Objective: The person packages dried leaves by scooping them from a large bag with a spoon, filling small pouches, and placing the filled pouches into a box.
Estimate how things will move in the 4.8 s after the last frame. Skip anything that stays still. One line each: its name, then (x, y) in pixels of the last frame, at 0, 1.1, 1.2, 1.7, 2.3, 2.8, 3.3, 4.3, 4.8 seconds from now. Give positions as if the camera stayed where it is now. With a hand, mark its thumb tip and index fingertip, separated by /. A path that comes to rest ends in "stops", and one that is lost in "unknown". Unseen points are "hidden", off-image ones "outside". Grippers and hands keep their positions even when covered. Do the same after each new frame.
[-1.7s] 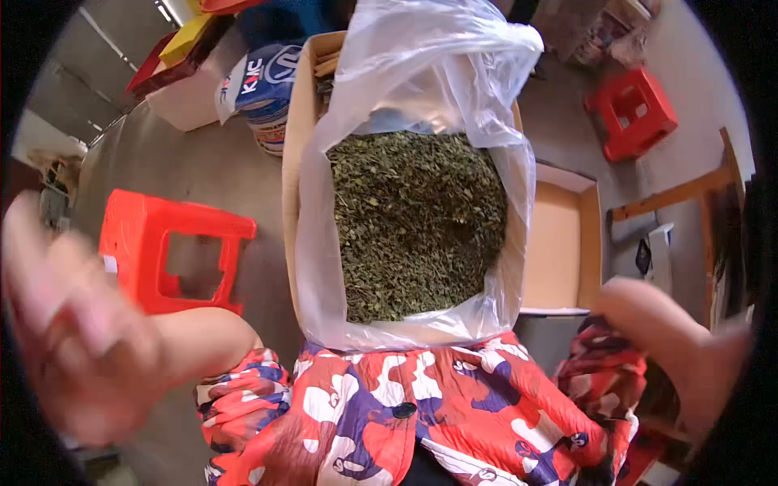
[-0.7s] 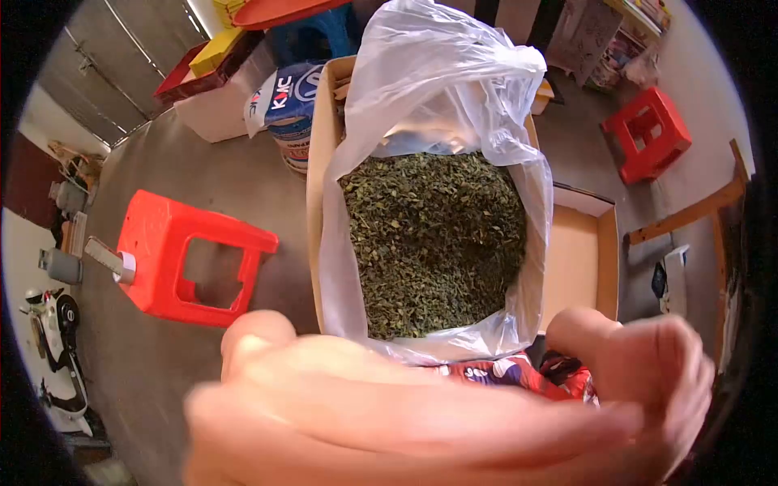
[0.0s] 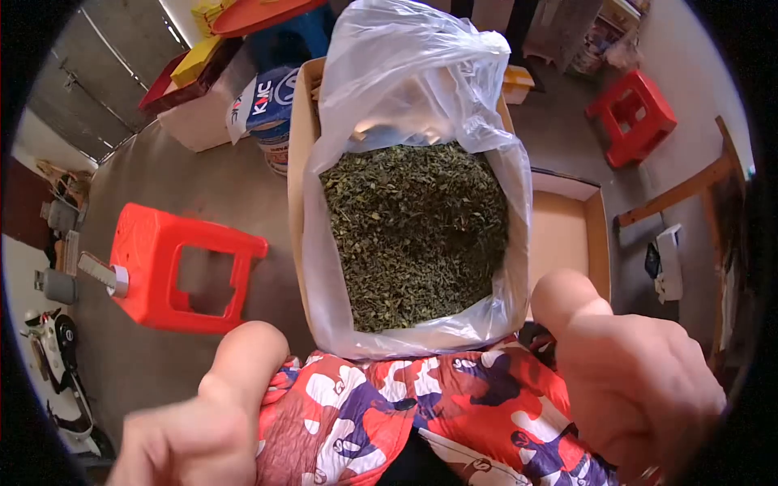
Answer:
white spoon: hidden hidden hidden hidden hidden hidden (378, 258) (418, 247) (418, 244)
large clear plastic bag of dried leaves: (416, 207) (416, 207) (416, 207) (416, 207) (416, 207) (416, 207) (419, 212) (400, 206) (394, 205)
left hand: outside (129, 474)/(155, 466) outside unknown

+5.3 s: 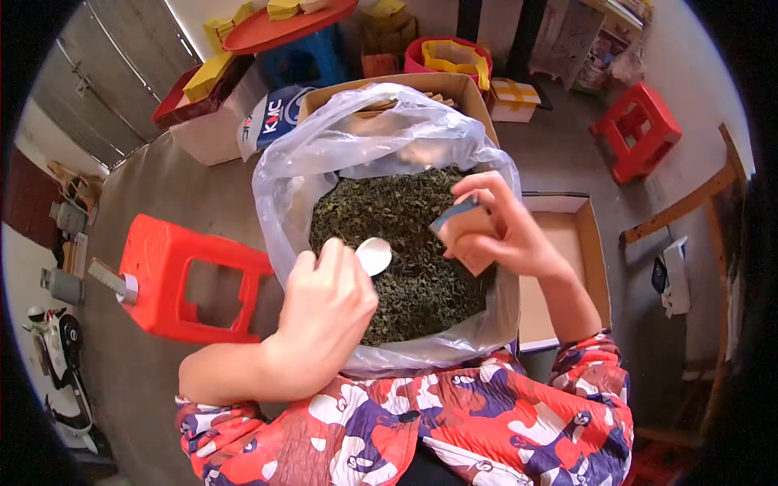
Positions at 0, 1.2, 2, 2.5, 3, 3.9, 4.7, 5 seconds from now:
white spoon: (370, 258) (387, 254) hidden hidden (391, 266) (387, 252) (398, 257) (393, 261)
small brown paper pouch: (468, 233) (454, 267) (442, 278) (455, 293) (466, 270) (454, 268) (543, 210) (518, 206)
left hand: (345, 290)/(341, 281) (352, 271)/(367, 248) (364, 293)/(365, 281) (405, 295)/(403, 283) (346, 274)/(345, 270) (348, 268)/(358, 255) (351, 277)/(366, 260) (346, 284)/(360, 265)
right hand: (460, 245)/(453, 190) (461, 285)/(456, 271) (432, 291)/(432, 273) (431, 295)/(432, 273) (455, 286)/(461, 270) (454, 291)/(459, 247) (530, 214)/(547, 198) (508, 203)/(526, 192)

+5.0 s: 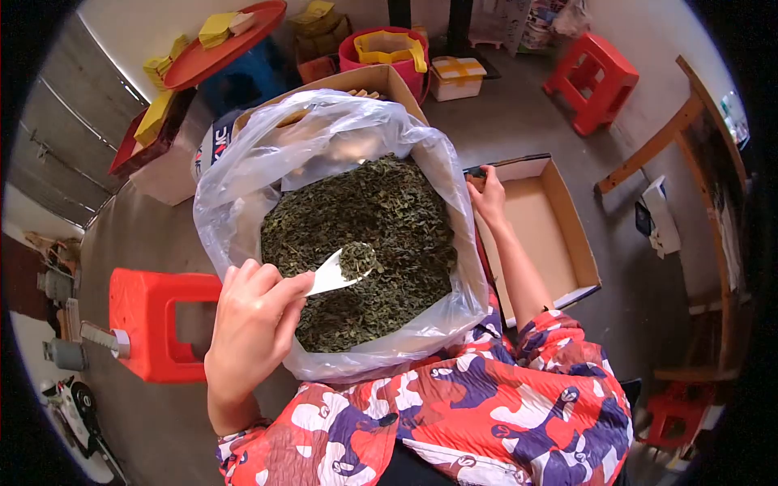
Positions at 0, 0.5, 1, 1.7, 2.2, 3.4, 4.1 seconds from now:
white spoon: (338, 270) (343, 273) (356, 240) (372, 251) (357, 248) (331, 294) hidden
small brown paper pouch: hidden hidden hidden (285, 97) (433, 49) (398, 277) hidden
left hand: (298, 301)/(306, 280) (305, 301)/(313, 283) (343, 270)/(349, 260) (347, 277)/(363, 249) (335, 276)/(344, 252) (299, 323)/(312, 299) (355, 305)/(347, 298)
right hand: (465, 182)/(482, 167) (466, 180)/(486, 160) (468, 138)/(471, 120) (299, 94)/(293, 86) (471, 12)/(443, 5) (397, 293)/(387, 271) (391, 296)/(382, 273)

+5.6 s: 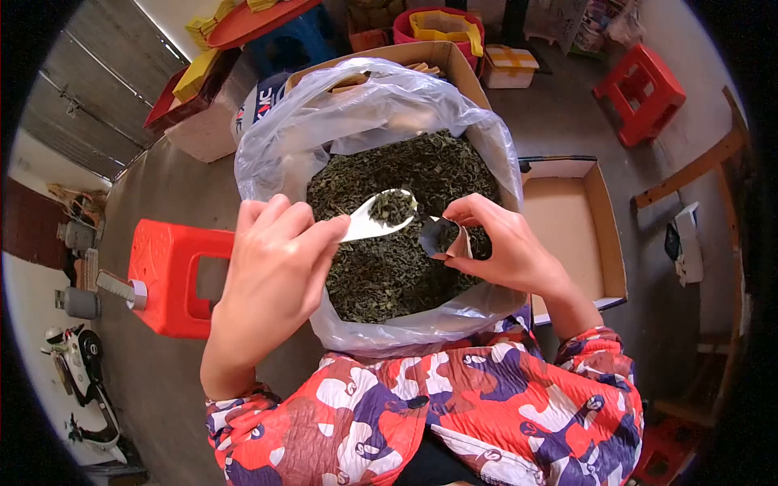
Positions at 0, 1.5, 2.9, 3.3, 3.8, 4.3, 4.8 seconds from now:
white spoon: (372, 217) (394, 245) (387, 256) (396, 259) (396, 263) (394, 257) (356, 245)
small brown paper pouch: (445, 239) (448, 239) (541, 178) stops
small brown paper pouch: hidden hidden hidden hidden hidden (469, 26) (453, 228)
left hand: (331, 245)/(343, 226) (339, 274)/(358, 252) (343, 290)/(355, 273) (360, 286)/(367, 272) (361, 292)/(368, 278) (360, 285)/(363, 269) (329, 273)/(330, 264)
right hand: (454, 259)/(451, 218) (439, 255)/(427, 215) (535, 179)/(553, 163) (532, 106)/(532, 91) (419, 71)/(413, 68) (520, 9)/outside (461, 226)/(452, 216)

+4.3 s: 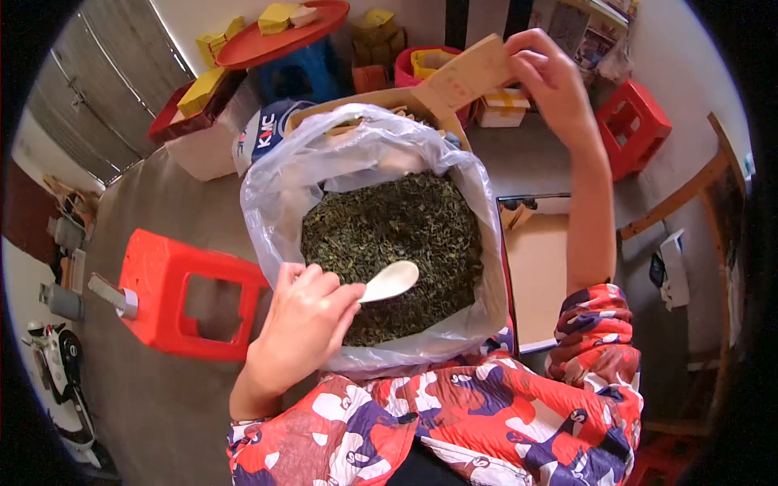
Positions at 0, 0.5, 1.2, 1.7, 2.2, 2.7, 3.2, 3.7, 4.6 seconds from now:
white spoon: (387, 283) (353, 271) (394, 233) (358, 252) (365, 267) (379, 289) (392, 258) (401, 235) (387, 288)
small brown paper pouch: (464, 77) (440, 259) (428, 295) (437, 306) (429, 274) (417, 288) (433, 283) stops
left hand: (355, 307)/(359, 293) (327, 296)/(329, 287) (372, 247)/(378, 231) (326, 290)/(336, 266) (323, 300)/(338, 274) (345, 309)/(357, 293) (353, 288)/(342, 290) (371, 248)/(368, 245) (349, 312)/(364, 296)
right hand: (511, 61)/(505, 52) (448, 258)/(440, 248) (437, 317)/(430, 291) (439, 329)/(435, 300) (430, 297)/(434, 264) (419, 304)/(417, 278) (418, 298)/(410, 270) (438, 302)/(442, 290) (433, 305)/(428, 269)

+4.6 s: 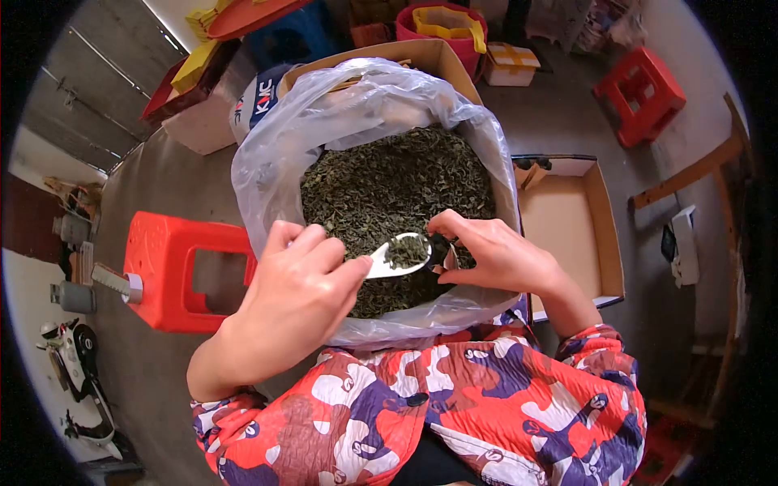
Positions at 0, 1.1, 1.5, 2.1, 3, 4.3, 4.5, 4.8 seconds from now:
white spoon: (393, 258) (407, 260) (371, 258) (371, 261) (379, 257) (421, 205) (416, 203) (390, 200)
small brown paper pouch: (442, 253) (439, 259) (481, 234) (579, 182) (555, 174) stops
small brown paper pouch: hidden hidden hidden hidden hidden (406, 53) (441, 41) (507, 129)
left hand: (351, 286)/(367, 269) (353, 262)/(342, 262) (317, 274)/(327, 261) (312, 275)/(329, 268) (330, 268)/(346, 260) (393, 228)/(396, 217) (385, 230)/(389, 219) (359, 230)/(366, 215)
right hand: (445, 275)/(439, 234) (444, 279)/(438, 237) (473, 257)/(482, 205) (573, 185)/(590, 175) (556, 179)/(571, 163) (414, 41)/(411, 32) (467, 21)/(458, 14) (527, 99)/(528, 100)

